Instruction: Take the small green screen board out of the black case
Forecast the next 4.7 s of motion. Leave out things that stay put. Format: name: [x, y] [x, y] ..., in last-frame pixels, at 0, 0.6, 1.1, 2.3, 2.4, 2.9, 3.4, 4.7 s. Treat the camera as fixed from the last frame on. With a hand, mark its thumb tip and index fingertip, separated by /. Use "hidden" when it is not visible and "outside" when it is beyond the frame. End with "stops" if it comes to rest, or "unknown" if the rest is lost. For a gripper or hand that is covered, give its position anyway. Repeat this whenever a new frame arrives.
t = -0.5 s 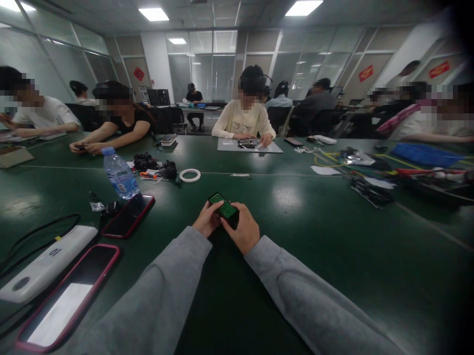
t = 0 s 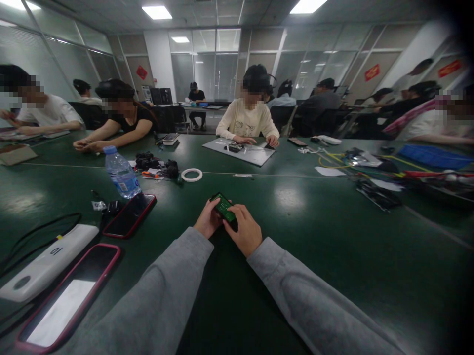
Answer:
black case: [224, 209] [225, 209] [232, 203] [230, 204] stops
left hand: [221, 199]/[223, 198] [220, 200]/[220, 197] [228, 204]/[226, 198] [228, 209]/[225, 199] [228, 210]/[224, 199] [225, 208]/[222, 198] [224, 211]/[222, 199] [211, 192]/[227, 199]
right hand: [228, 220]/[228, 211] [224, 223]/[227, 213] [239, 207]/[241, 207] [241, 204]/[232, 205] [238, 207]/[232, 207] [234, 212]/[232, 210] [232, 215]/[231, 211] [232, 211]/[227, 211]

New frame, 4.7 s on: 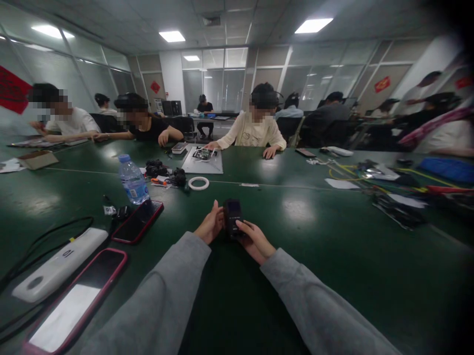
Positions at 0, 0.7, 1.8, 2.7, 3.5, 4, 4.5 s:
black case: [234, 217] [222, 216] [224, 218] [224, 217] [224, 216] [224, 217] [220, 216]
small green screen board: [235, 217] [224, 215] [224, 215] [225, 214] [225, 213] [226, 218] [222, 215]
left hand: [217, 202]/[233, 210] [210, 203]/[230, 210] [211, 203]/[230, 212] [211, 204]/[230, 212] [210, 204]/[230, 209] stops
right hand: [238, 223]/[233, 222] [228, 222]/[236, 210] [223, 229]/[225, 214] [225, 227]/[224, 214] [227, 227]/[229, 212] [225, 228]/[236, 212] [222, 233]/[226, 215]

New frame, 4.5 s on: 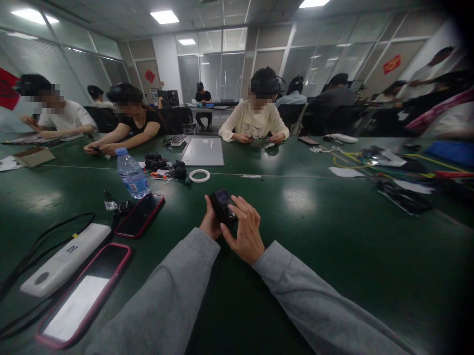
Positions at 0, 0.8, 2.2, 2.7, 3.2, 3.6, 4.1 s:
black case: [224, 208] [228, 203] [289, 192] [328, 202] [420, 226] stops
small green screen board: [226, 206] hidden [219, 208] [219, 208] [224, 207] [221, 202] [246, 200]
right hand: [226, 225]/[230, 206] [235, 215]/[239, 198] [289, 197]/[301, 194] unknown

